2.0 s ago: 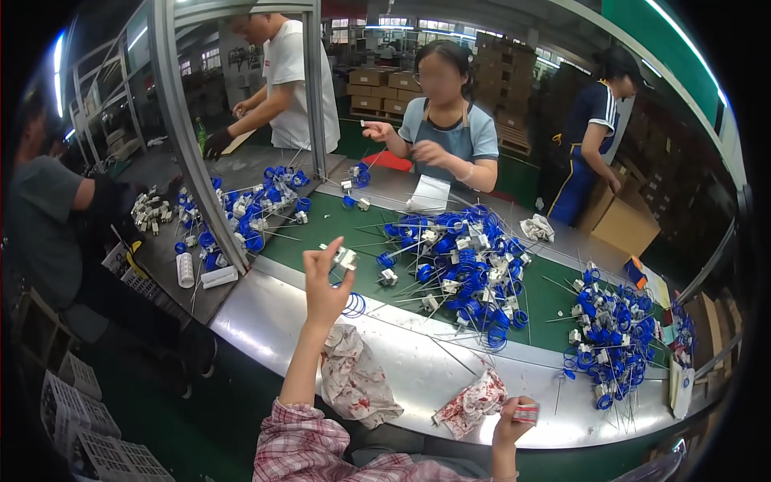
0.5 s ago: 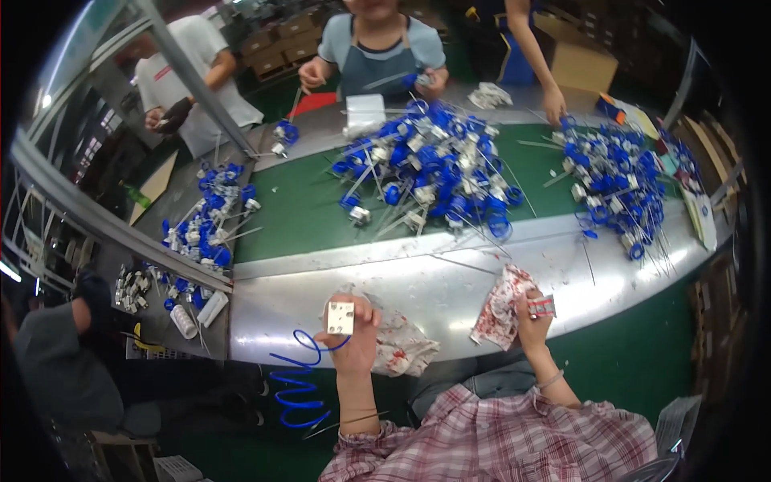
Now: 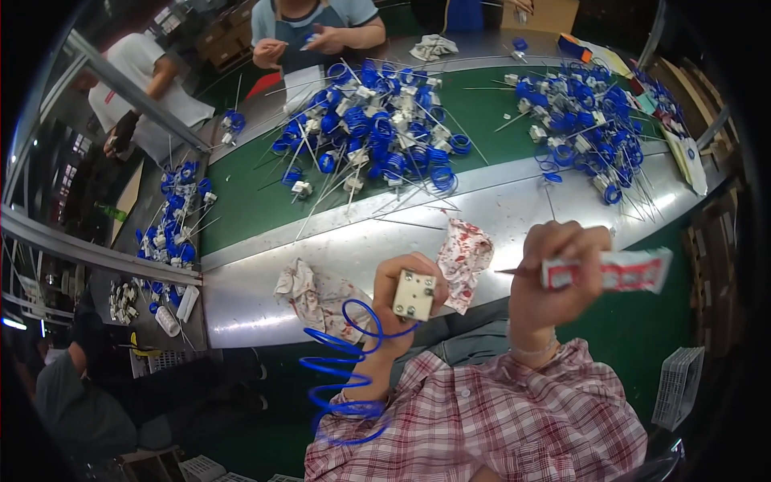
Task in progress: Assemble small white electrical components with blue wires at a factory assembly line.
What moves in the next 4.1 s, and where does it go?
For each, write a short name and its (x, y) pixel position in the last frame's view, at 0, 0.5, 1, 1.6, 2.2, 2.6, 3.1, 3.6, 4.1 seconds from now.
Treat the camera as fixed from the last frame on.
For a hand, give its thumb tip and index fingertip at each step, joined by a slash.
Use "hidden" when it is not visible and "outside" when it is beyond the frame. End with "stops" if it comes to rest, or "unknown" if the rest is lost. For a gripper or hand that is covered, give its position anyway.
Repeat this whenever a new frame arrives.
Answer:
red and white glue tube: (596, 272) (629, 327) (634, 336) (627, 333) (605, 301) (632, 261) (665, 226) (706, 283) (635, 235)
white component with loose blue coil: (412, 298) (494, 335) (501, 340) (489, 334) (460, 332) (506, 287) (581, 232) (576, 85) hidden
left hand: (363, 307)/(424, 270) (426, 327)/(514, 315) (427, 338)/(522, 320) (420, 319)/(510, 316) (405, 316)/(485, 313) (475, 260)/(518, 273) (569, 189)/(583, 227) (585, 92)/(570, 80) (319, 148)/(322, 140)
right hand: (587, 240)/(566, 248) (648, 319)/(619, 317) (579, 353)/(613, 331) (623, 344)/(597, 328) (573, 322)/(548, 308) (612, 253)/(592, 248) (662, 212)/(650, 215) (709, 262)/(699, 264) (628, 214)/(616, 224)

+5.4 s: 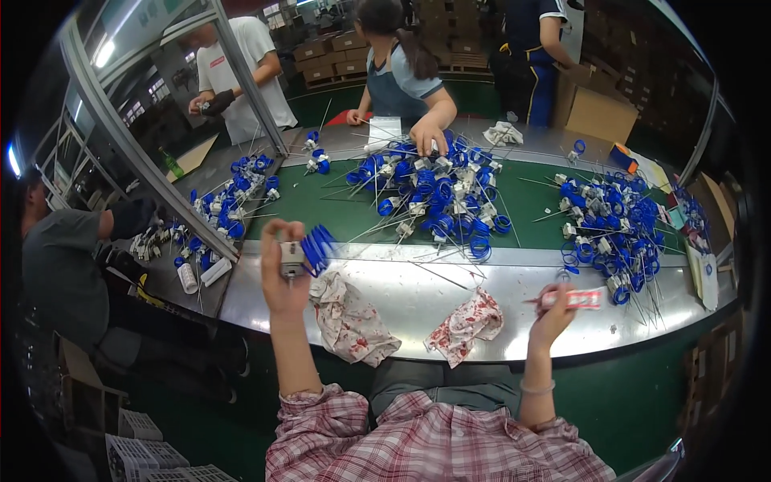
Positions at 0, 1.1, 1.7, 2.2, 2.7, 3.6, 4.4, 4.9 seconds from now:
red and white glue tube: (575, 299) (602, 322) (571, 357) (563, 387) (561, 368) (563, 339) (647, 339) (678, 366)
white component with blue coil: (298, 255) (414, 294) (457, 344) (470, 349) (473, 350) (471, 340) (557, 290) (622, 194)
left hand: (280, 246)/(283, 220) (394, 267)/(436, 277) (411, 341)/(484, 331) (412, 355)/(494, 337) (413, 357)/(497, 341) (418, 333)/(493, 333) (553, 265)/(568, 281) (623, 200)/(616, 188)
right hand: (563, 285)/(557, 290) (623, 318)/(604, 286) (603, 366)/(575, 335) (582, 419)/(561, 369) (488, 368)/(555, 358) (591, 346)/(553, 330) (657, 341)/(645, 324) (684, 360)/(681, 346)

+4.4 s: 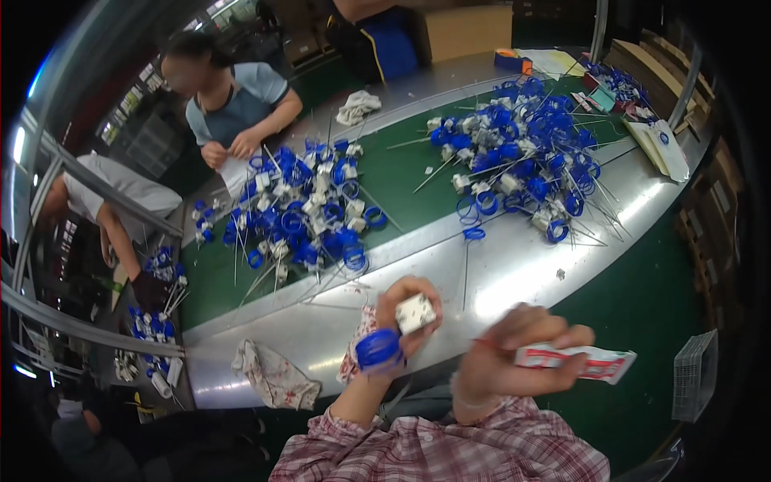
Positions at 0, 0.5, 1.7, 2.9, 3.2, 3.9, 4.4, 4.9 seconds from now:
red and white glue tube: (569, 360) (653, 336) (471, 316) (414, 479) outside (359, 480) (357, 478) (343, 461)
white component with blue coil: (411, 317) (507, 112) hidden hidden hidden hidden hidden hidden
white component with blue coil: hidden hidden (156, 278) (320, 420) (332, 429) stops
left hand: (387, 293)/(433, 290) (511, 119)/(497, 108) (155, 290)/(156, 277) (355, 430)/(314, 398) (367, 431)/(338, 403) (370, 433)/(342, 401) (364, 440)/(343, 403) (361, 439)/(338, 401)
right hand: (590, 357)/(562, 336) (663, 324)/(652, 306) (477, 297)/(456, 294) outside/(406, 459) outside/(387, 475) (328, 465)/(365, 467) outside/(363, 466) (341, 481)/(343, 450)

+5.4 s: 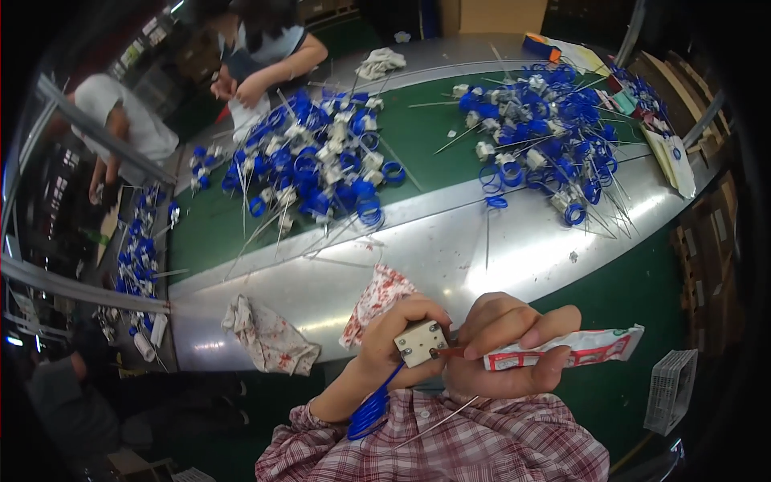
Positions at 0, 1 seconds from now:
red and white glue tube: (554, 349) (682, 313)
white component with blue coil: (419, 345) (545, 82)
left hand: (448, 359)/(441, 315) (546, 102)/(536, 72)
right hand: (572, 352)/(534, 335) (693, 309)/(689, 292)

